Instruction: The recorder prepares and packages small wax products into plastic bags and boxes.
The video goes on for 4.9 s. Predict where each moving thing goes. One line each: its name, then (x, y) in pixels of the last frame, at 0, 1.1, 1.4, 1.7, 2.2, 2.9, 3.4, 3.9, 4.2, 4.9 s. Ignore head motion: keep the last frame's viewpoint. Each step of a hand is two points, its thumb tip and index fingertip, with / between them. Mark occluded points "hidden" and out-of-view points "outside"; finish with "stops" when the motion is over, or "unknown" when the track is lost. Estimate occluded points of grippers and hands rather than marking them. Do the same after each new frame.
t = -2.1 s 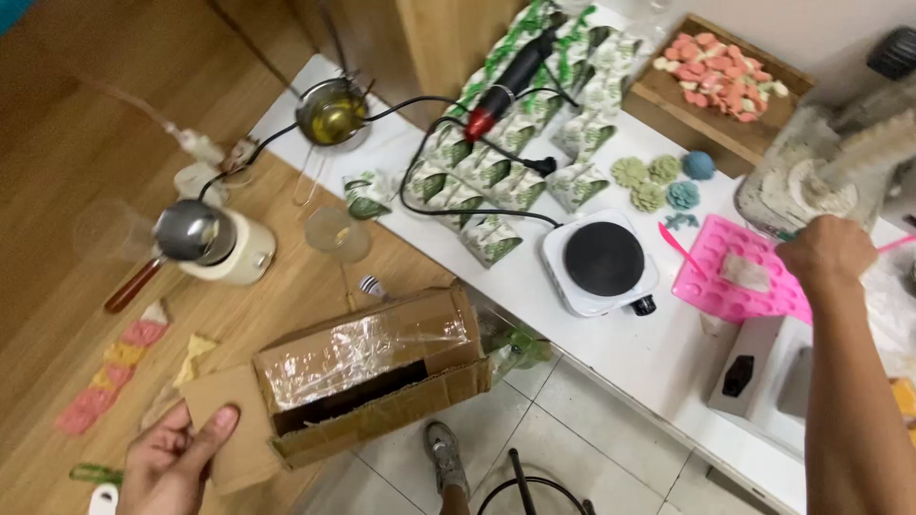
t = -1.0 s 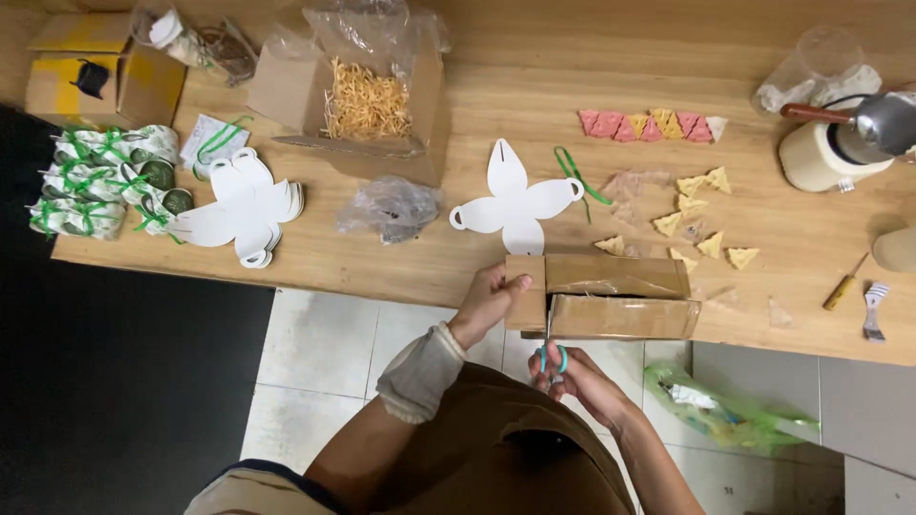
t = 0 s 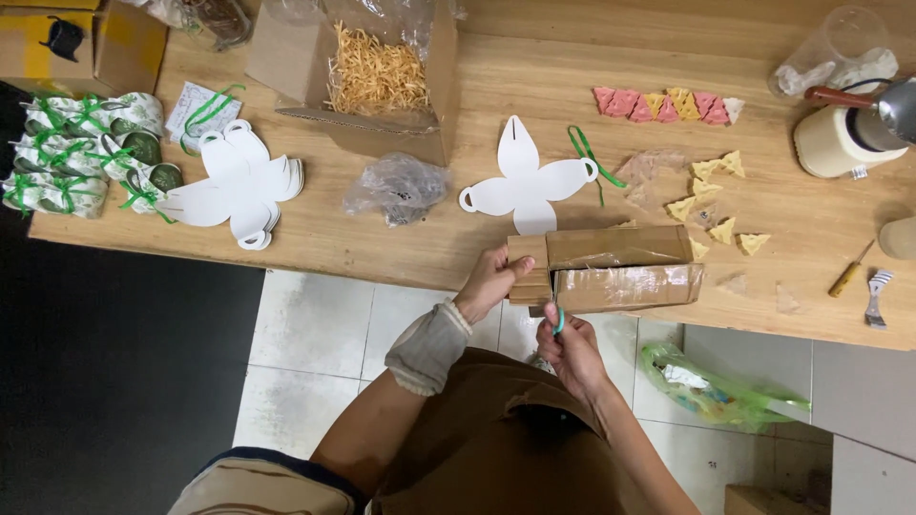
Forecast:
small taped cardboard box: (623, 267) (642, 275) (628, 255) (626, 251) (611, 286) (550, 74) (508, 55) stops
cardboard flap piece: (528, 269) (549, 284) (540, 278) (535, 265) (572, 302) (542, 41) (602, 103) (616, 58) (689, 161) (911, 379)
teal-handled scissors: (557, 312) (570, 297) (562, 291) (564, 270) (670, 324) (612, 65) (537, 93) (523, 54) (622, 150) (588, 169)
left hand: (531, 257)/(534, 261) (562, 267)/(561, 269) (556, 261)/(560, 264) (549, 249)/(552, 255) (578, 277)/(581, 279) (558, 10)/(530, 34) (620, 69)/(623, 73) (619, 26)/(620, 28) (694, 127)/(694, 124) (843, 319)/(855, 290)
right hand: (553, 306)/(551, 331) (574, 294)/(554, 301) (560, 291)/(555, 315) (562, 269)/(562, 293) (687, 321)/(683, 310) (630, 36)/(627, 50) (614, 90)/(615, 76) (616, 115)/(637, 55) (707, 155)/(692, 148) outside

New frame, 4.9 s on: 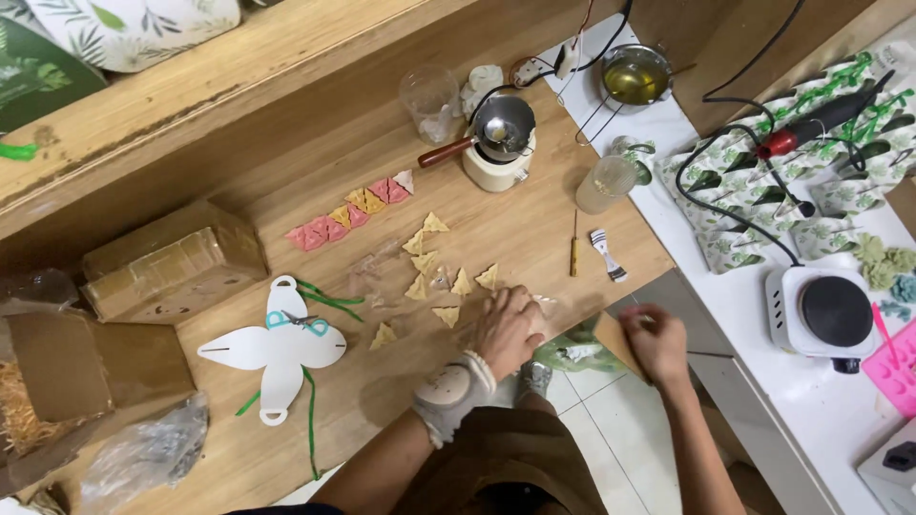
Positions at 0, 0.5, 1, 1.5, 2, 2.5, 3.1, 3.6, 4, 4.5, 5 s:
cardboard flap piece: (618, 343) (602, 289) (684, 261) (538, 257) (463, 189) (493, 255) (544, 207) (553, 178) (547, 219) (568, 204) (656, 220)
wooden-handled awl: (574, 252) (583, 252) (695, 220) (695, 231) stops
yellow wax tree: (488, 276) (488, 276) (479, 261) (445, 262) (441, 262) stops
yellow wax tree: (461, 282) (461, 282) (435, 268) hidden hidden hidden (411, 282) stops
yellow wax tree: (448, 315) (448, 315) hidden hidden hidden hidden (426, 307) stops
left hand: (539, 333)/(534, 302) (540, 298)/(534, 280) (495, 288)/(479, 254) (478, 299)/(456, 264) (471, 278)/(440, 211) (475, 308)/(430, 267) (474, 329)/(443, 296) (461, 334)/(432, 305) (462, 332)/(432, 300) (453, 337)/(426, 300) (546, 280)/(530, 260)
right hand: (628, 314)/(627, 314) (589, 265)/(606, 270) (697, 234)/(711, 239) (536, 233)/(545, 274) (485, 197)/(475, 186) (514, 254)/(479, 248) (552, 222)/(542, 200) (562, 177)/(560, 173) (562, 234)/(553, 207) (568, 218)/(564, 217) (659, 222)/(659, 223)

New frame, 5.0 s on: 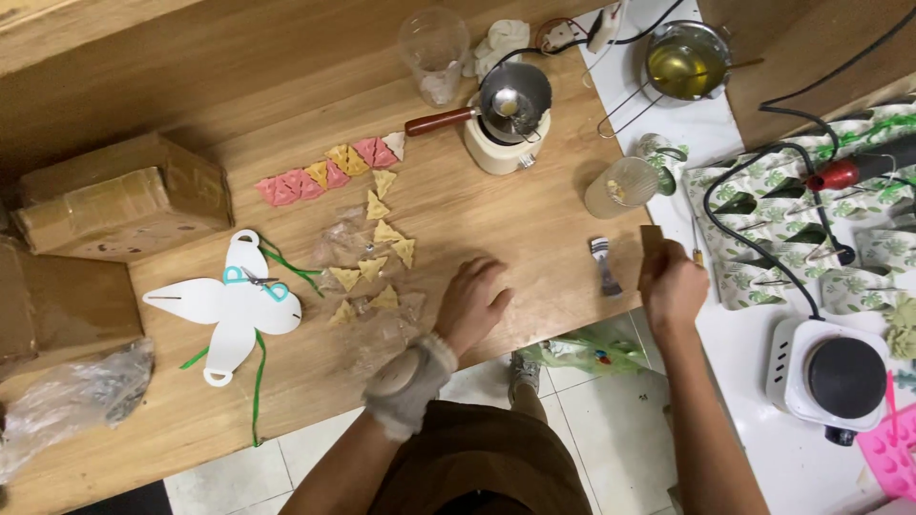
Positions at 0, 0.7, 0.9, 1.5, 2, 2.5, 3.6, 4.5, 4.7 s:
cardboard flap piece: (653, 248) (668, 239) (553, 243) (481, 260) (486, 275) (511, 238) (476, 244) (491, 335) (590, 283)
metal wick holder: (605, 266) (476, 222) (436, 180) stops
left hand: (513, 293)/(502, 266) (459, 210)/(455, 206) (414, 174)/(413, 173) (462, 363)/(475, 366) (499, 355)/(528, 359) (498, 353)/(526, 351) (470, 366)/(497, 361) (476, 357)/(509, 355) (453, 251)/(493, 243)
right hand: (655, 251)/(656, 252) (664, 229)/(669, 243) (557, 246)/(564, 249) (493, 264)/(487, 246) (502, 284)/(481, 285) (523, 235)/(531, 239) (482, 242)/(482, 234) (504, 336)/(511, 333) (593, 273)/(585, 267)

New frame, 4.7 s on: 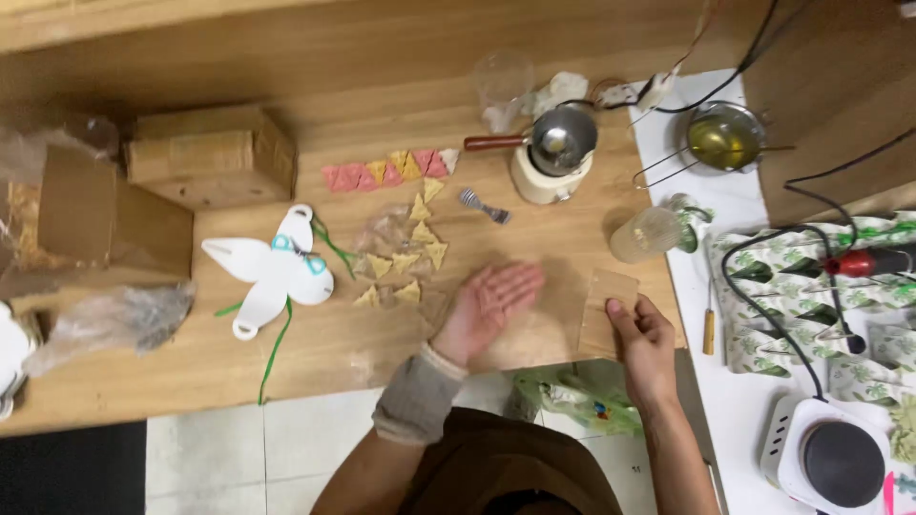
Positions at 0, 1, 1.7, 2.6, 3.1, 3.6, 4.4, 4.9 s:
cardboard flap piece: (607, 313) (710, 380) (618, 299) (627, 335) (635, 316) (587, 235) (629, 285) (523, 248)
left hand: (490, 261)/(527, 262) (620, 112)/(614, 107) (551, 385)/(567, 407) (578, 353)/(604, 360) (589, 341)/(615, 360) (587, 201)/(581, 208) (555, 147)/(562, 122) (270, 304)/(285, 295)
right hand: (611, 303)/(604, 298) (730, 376)/(722, 371) (627, 308)/(625, 292) (640, 337)/(637, 323) (646, 305)/(638, 312) (607, 214)/(597, 203) (634, 282)/(641, 291) (529, 250)/(535, 257)

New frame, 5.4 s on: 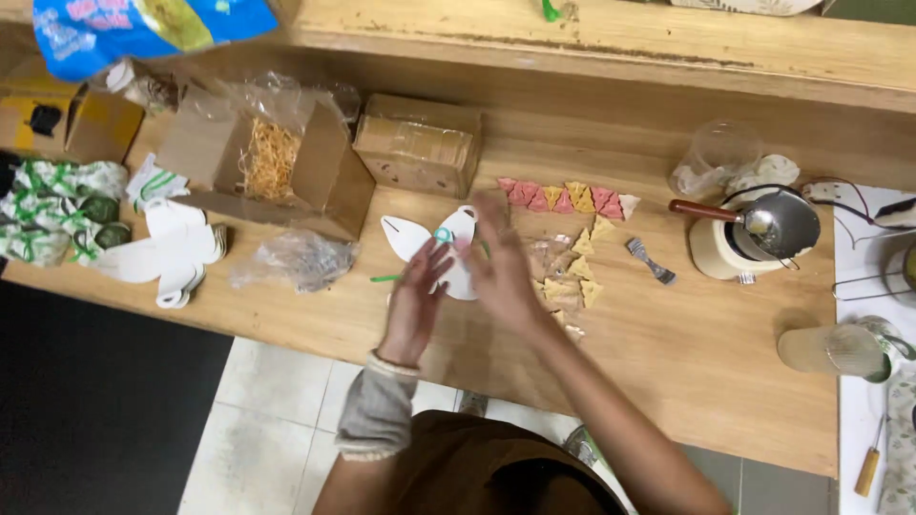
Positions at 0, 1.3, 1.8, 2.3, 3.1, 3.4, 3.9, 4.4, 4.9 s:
yellow wax tree: hidden hidden outside outside outside outside outside outside (641, 350)
left hand: (425, 256)/(442, 244) outside outside outside outside outside outside outside (510, 363)/(512, 347)
right hand: (459, 241)/(474, 195) outside outside outside outside outside outside outside (638, 366)/(657, 338)

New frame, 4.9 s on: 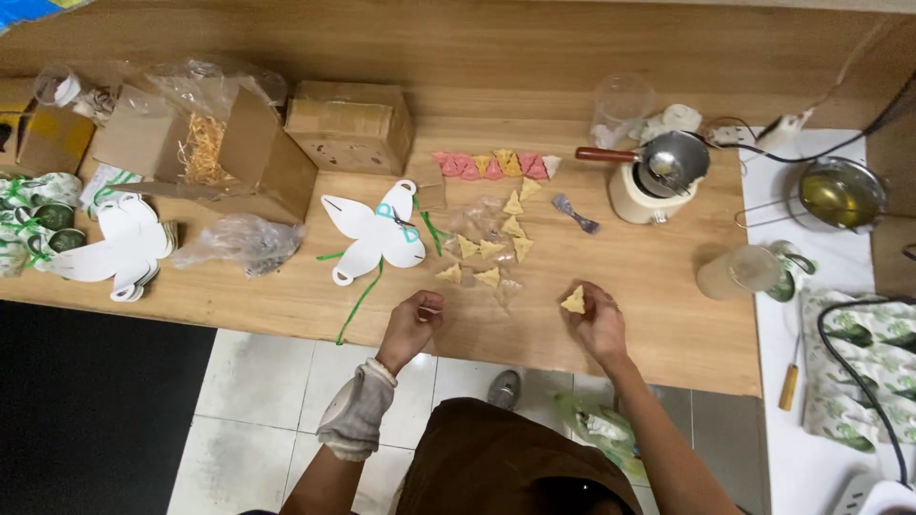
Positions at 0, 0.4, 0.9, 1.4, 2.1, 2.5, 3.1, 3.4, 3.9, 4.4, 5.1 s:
yellow wax tree: (574, 300) (584, 267) stops
small clear plastic wrapper: hidden hidden (596, 311) (598, 311) (593, 302) (596, 299) (571, 294) (530, 287) hidden hidden (553, 284)
small clear plastic wrapper: hidden hidden hidden hidden hidden hidden (510, 276) (507, 280) (531, 286) stops
left hand: (439, 315)/(441, 300) (459, 284)/(466, 259) (583, 309)/(582, 299) (531, 273)/(537, 268) (503, 242)/(512, 231) (542, 248)/(549, 243) (486, 267)/(488, 256) (501, 311)/(500, 280) (511, 300)/(528, 289) (524, 300)/(530, 282) (492, 298)/(501, 282)
right hand: (565, 311)/(582, 283) (536, 301)/(545, 285) (601, 331)/(611, 311) (605, 327)/(609, 309) (617, 333)/(617, 320) (600, 304)/(612, 283) (583, 306)/(570, 289) (546, 302)/(525, 287) (543, 298)/(544, 265) (546, 297)/(559, 275) (591, 311)/(588, 287)

